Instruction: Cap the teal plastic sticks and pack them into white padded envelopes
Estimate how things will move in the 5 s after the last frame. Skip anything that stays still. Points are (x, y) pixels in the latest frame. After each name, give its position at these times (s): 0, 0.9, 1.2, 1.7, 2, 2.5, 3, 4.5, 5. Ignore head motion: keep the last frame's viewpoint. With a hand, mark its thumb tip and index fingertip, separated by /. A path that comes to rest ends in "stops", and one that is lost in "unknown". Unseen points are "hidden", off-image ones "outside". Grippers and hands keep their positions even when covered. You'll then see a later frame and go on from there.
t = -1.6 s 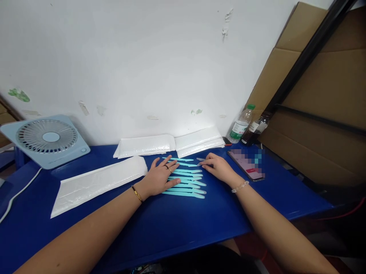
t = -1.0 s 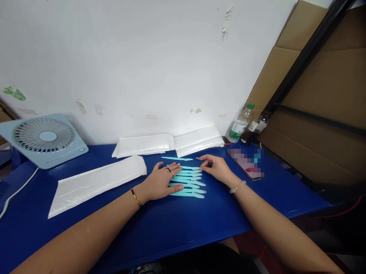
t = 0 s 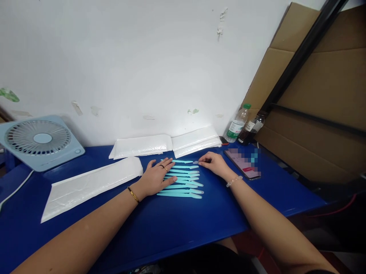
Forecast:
white padded envelope: (91, 186) (91, 186) (91, 186) (84, 188) (126, 173) (157, 168) (152, 174) (142, 139) (141, 143)
bunch of teal plastic sticks: (183, 180) (182, 183) (183, 185) (182, 175) (181, 175) (185, 159) hidden hidden hidden
right hand: (199, 162)/(199, 162) (189, 187)/(183, 179) (189, 187)/(186, 184) (196, 177)/(194, 177) (197, 175)/(194, 176) (188, 157)/(186, 157) (171, 135)/(157, 131) (184, 126)/(189, 119) (210, 122)/(212, 123)

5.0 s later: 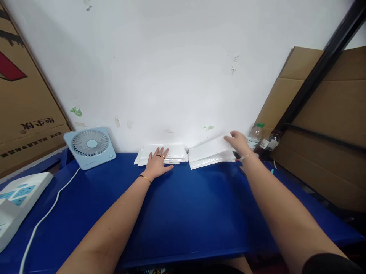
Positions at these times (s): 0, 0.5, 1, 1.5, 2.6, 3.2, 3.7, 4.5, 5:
white padded envelope: (212, 149) (212, 161) (185, 175) (170, 175) (125, 170) (152, 174) (145, 174) stops
pile of teal plastic sticks: hidden hidden hidden (204, 178) (187, 184) (211, 192) stops
teal plastic stick: hidden hidden hidden hidden (164, 194) (164, 194) (187, 207) (189, 203) (189, 203)
left hand: (173, 166)/(169, 149) (196, 186)/(194, 151) (166, 185)/(181, 165) (142, 183)/(163, 160) (92, 182)/(113, 155) (148, 189)/(151, 169) (179, 237)/(183, 204) (195, 180)/(191, 180) (192, 178)/(191, 178)
right hand: (225, 138)/(227, 139) (224, 148)/(230, 148) (218, 166)/(216, 165) (209, 179)/(205, 170) (186, 196)/(175, 187) (218, 187)/(209, 175) (217, 188)/(210, 178) (207, 181)/(207, 180) (205, 178)/(206, 178)

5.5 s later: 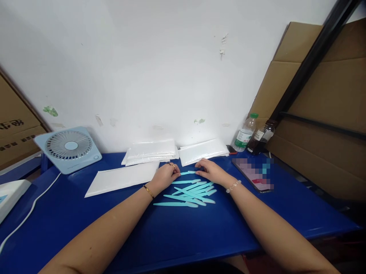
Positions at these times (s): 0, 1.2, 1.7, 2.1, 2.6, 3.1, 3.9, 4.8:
left hand: (180, 174)/(179, 175) (181, 176)/(179, 175) (188, 183)/(186, 182) (180, 176)/(180, 178) (190, 178)/(187, 183) (184, 177)/(183, 177) (191, 187)/(187, 188) (190, 196)/(186, 191)
right hand: (197, 172)/(197, 171) (202, 176)/(205, 176) (201, 182)/(203, 182) (209, 175)/(210, 174) (205, 183)/(207, 182) (211, 191)/(210, 188) (214, 198)/(212, 193) (206, 197)/(206, 193)

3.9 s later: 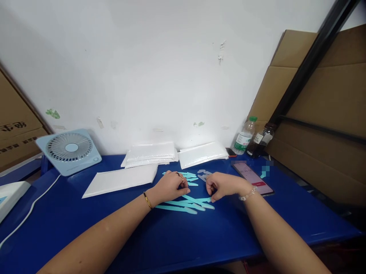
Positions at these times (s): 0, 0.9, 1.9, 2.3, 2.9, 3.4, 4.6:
teal plastic stick: (176, 209) (176, 209) (176, 209) (176, 209) (172, 213) (180, 202) (178, 205)
left hand: (190, 191)/(186, 191) (190, 199)/(185, 195) (186, 200)/(183, 199) (184, 191)/(181, 191) (182, 189)/(181, 185) (185, 202)/(183, 202) (182, 180)/(184, 172)
right hand: (213, 202)/(212, 196) (205, 200)/(206, 196) (198, 206)/(200, 201) (204, 182)/(208, 183) (190, 220)/(192, 213) (207, 193)/(210, 191) (200, 173)/(201, 172)

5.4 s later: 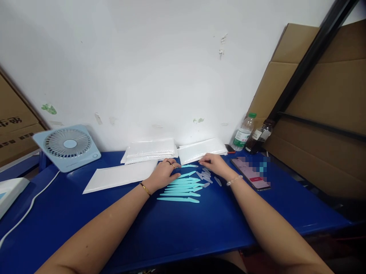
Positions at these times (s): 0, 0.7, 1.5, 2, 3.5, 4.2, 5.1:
left hand: (181, 174)/(182, 168) (176, 169)/(178, 171) (179, 172)/(181, 172) (173, 167)/(174, 168) unknown
right hand: (201, 163)/(199, 164) (206, 166)/(204, 168) (199, 170)/(198, 170) (197, 170)/(196, 170) (201, 170)/(202, 170) (203, 170)/(202, 170) (203, 173)/(202, 172)

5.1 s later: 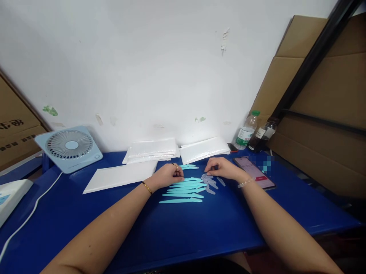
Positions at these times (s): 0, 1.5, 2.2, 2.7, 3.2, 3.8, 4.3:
right hand: (206, 173)/(205, 173) (200, 172)/(201, 174) (207, 173)/(207, 175) (208, 179)/(207, 177) (204, 177)/(203, 177) (208, 186)/(207, 182) (209, 183)/(207, 181)

